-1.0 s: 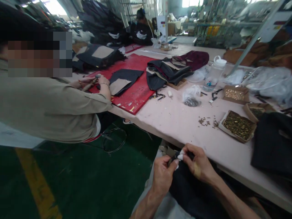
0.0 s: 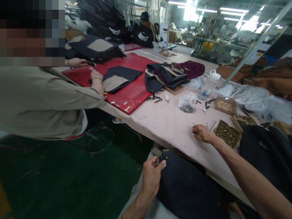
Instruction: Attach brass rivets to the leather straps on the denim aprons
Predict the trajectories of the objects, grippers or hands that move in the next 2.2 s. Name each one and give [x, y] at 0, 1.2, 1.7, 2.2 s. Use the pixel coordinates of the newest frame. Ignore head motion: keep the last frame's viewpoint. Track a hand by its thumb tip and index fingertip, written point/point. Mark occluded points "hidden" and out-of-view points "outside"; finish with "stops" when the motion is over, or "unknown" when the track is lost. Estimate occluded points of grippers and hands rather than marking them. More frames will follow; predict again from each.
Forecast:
dark denim apron with tan strip: [187, 186] [198, 200] [194, 204] [193, 209]
left hand: [167, 161]/[165, 157] [170, 166]/[168, 160] [172, 169]/[169, 172] [174, 168]/[173, 173]
right hand: [196, 134]/[196, 137] [199, 141]/[198, 143] [185, 168]/[184, 168] [180, 168]/[179, 171]

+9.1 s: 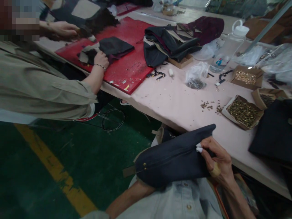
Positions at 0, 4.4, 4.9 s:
dark denim apron with tan strip: [176, 159] [211, 147] outside
right hand: [203, 149]/[201, 150] [277, 170]/[274, 167] outside

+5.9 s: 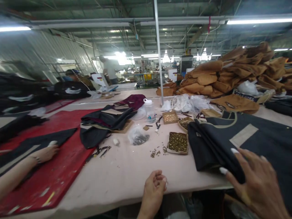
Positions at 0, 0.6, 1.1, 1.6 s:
dark denim apron with tan strip: hidden [264, 142] [274, 129] [276, 131]
stack of dark denim aprons: [210, 149] [214, 142] [229, 135] [234, 136]
left hand: [166, 177]/[162, 174] [194, 163]/[186, 157] [191, 167]/[187, 159] [192, 165]/[190, 159]

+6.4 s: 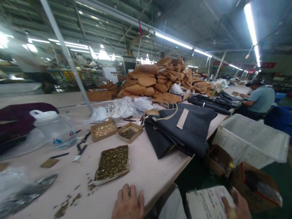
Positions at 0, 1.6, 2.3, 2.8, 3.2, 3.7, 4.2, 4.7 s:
dark denim apron with tan strip: [189, 123] [180, 169] [169, 170] [138, 214] [139, 210] [137, 212] outside [138, 217]
dark denim apron with tan strip: hidden [183, 128] [183, 128] [183, 128] [187, 124] [178, 132] stops
cardboard tray of dark brass rivets: [113, 163] hidden [88, 162] stops

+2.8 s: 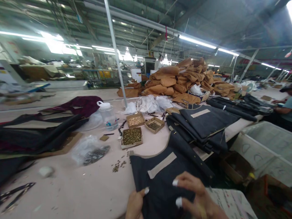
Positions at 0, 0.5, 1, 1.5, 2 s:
dark denim apron with tan strip: [208, 120] [208, 120] [202, 123] [203, 123] [201, 125]
left hand: [151, 190]/[149, 185] [147, 191]/[147, 189] [146, 191]/[148, 188] [142, 187]/[144, 185] [146, 195]/[146, 191]
right hand: [181, 197]/[176, 181] [197, 131]/[199, 132] [197, 135]/[192, 133] [157, 207]/[154, 201] [197, 138]/[194, 135]

